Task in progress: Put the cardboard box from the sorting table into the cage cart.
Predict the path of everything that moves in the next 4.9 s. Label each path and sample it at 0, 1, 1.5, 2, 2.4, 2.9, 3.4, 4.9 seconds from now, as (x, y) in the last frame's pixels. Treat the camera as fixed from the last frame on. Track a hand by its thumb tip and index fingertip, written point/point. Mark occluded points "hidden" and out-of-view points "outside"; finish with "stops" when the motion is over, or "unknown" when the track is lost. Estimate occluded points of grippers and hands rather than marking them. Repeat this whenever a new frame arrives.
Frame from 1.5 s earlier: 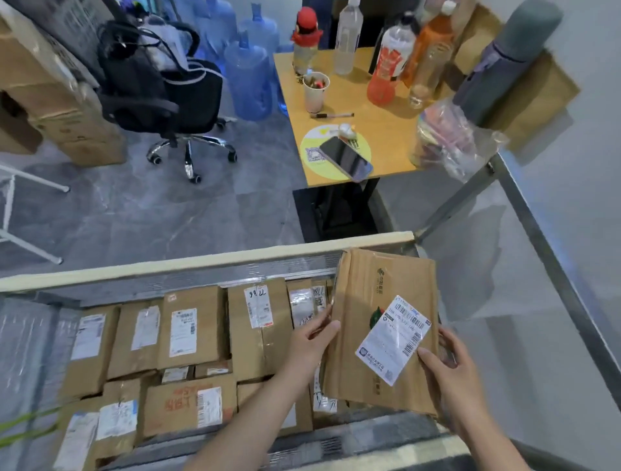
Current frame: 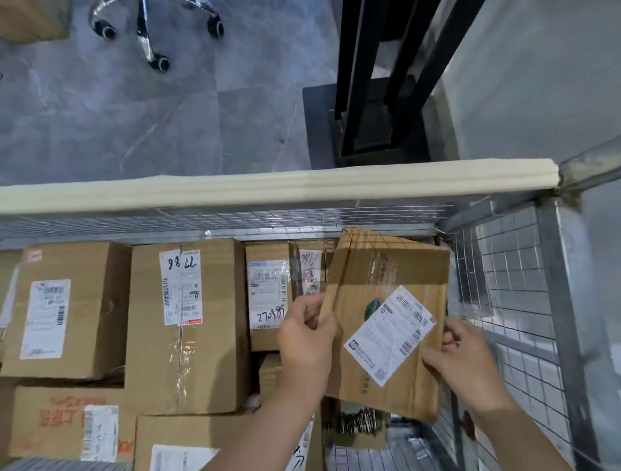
flat brown cardboard box with a slanted white label: (385, 323) (366, 300) (348, 304) (345, 304) (329, 317) (310, 359) (310, 359) hidden
left hand: (330, 317)/(329, 301) (312, 306)/(307, 297) (305, 291)/(303, 297) (301, 292)/(305, 286) (284, 294)/(304, 293) unknown
right hand: (412, 349)/(415, 323) (399, 315)/(407, 303) (386, 291)/(394, 283) (392, 296)/(393, 295) (353, 294)/(348, 307) unknown

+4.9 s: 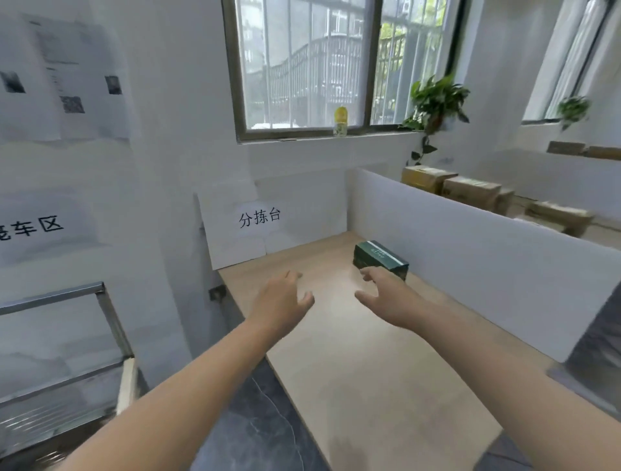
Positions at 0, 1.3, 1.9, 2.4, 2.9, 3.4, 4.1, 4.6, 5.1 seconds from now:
green ONCUR cardboard box: (380, 260) (380, 260) (380, 260) (383, 262) (384, 259) (388, 223) (391, 226) (384, 228) (384, 216)
left hand: (310, 289)/(299, 271) (448, 246)/(436, 239) (412, 241)/(404, 240) (385, 253)/(378, 252) (389, 253)/(383, 256) (400, 221)/(392, 220) (399, 229)/(390, 216) (409, 223)/(382, 224) (404, 217)/(387, 216)
right hand: (355, 290)/(361, 268) (479, 257)/(471, 247) (432, 247)/(427, 243) (398, 256)/(397, 252) (397, 246)/(394, 245) (418, 211)/(410, 211) (427, 220)/(410, 223) (417, 210)/(408, 218) (418, 202)/(399, 222)

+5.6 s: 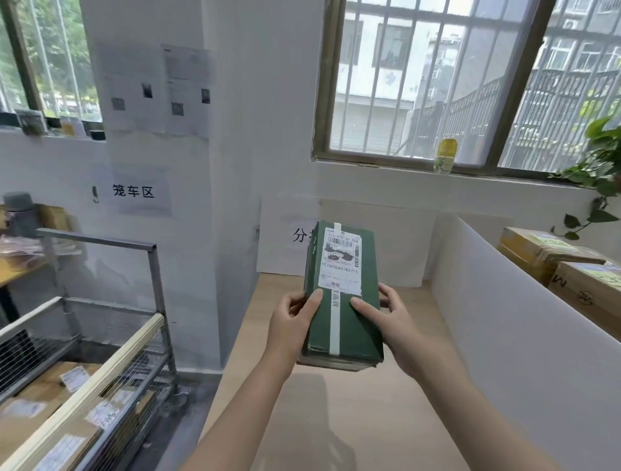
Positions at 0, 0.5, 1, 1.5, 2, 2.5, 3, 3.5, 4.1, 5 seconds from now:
green ONCUR cardboard box: (342, 294) (259, 358) outside outside hidden outside outside outside outside (109, 351)
left hand: (319, 291)/(316, 296) (227, 376)/(223, 377) outside outside unknown
right hand: (351, 299)/(368, 282) (270, 364)/(286, 327) outside/(127, 463) outside unknown

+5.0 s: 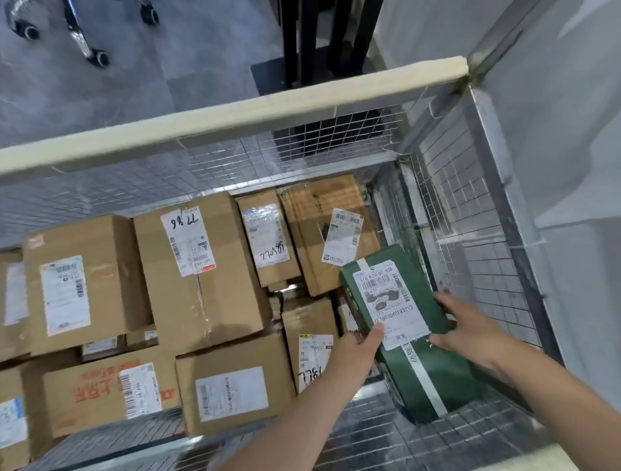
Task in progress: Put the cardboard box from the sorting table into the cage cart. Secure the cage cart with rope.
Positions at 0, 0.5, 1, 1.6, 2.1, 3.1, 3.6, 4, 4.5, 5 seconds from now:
green ONCUR cardboard box: (408, 332) (409, 331) (418, 331) (406, 318) (404, 330) (353, 245) (340, 233) stops
left hand: (381, 323)/(378, 348) (387, 318)/(381, 333) (388, 315)/(386, 339) (401, 324)/(399, 332) (347, 303)/(347, 317) (338, 261)/(338, 260) (320, 247)/(306, 230) (302, 253)/(301, 241) outside unknown
right hand: (427, 343)/(423, 292) (429, 341)/(422, 296) (442, 324)/(423, 291) (390, 353)/(419, 262) (391, 372)/(404, 278) (327, 260)/(388, 208) (341, 241)/(370, 207) (347, 256)/(372, 223) outside/(193, 388) unknown

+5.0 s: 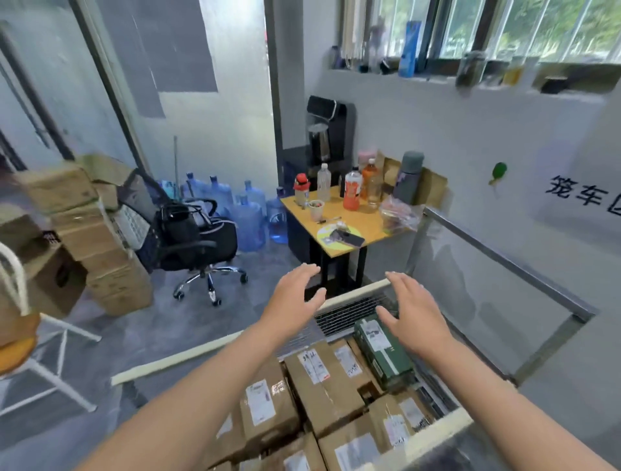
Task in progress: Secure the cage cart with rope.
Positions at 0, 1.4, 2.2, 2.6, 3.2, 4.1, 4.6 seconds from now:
left hand: (324, 287)/(319, 265) outside/(30, 453) outside outside outside outside outside
right hand: (377, 302)/(388, 269) outside/(95, 464) outside outside outside outside outside

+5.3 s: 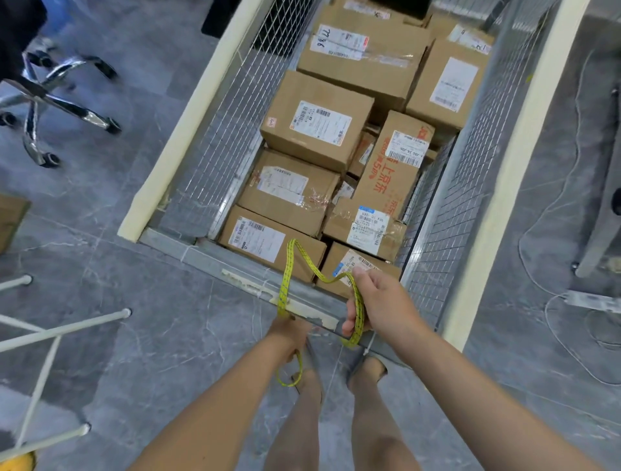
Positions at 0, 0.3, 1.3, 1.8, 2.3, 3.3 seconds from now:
yellow rope: (315, 277) (289, 281) hidden outside outside (453, 58)
left hand: (311, 330)/(309, 340) (293, 382)/(284, 401) unknown

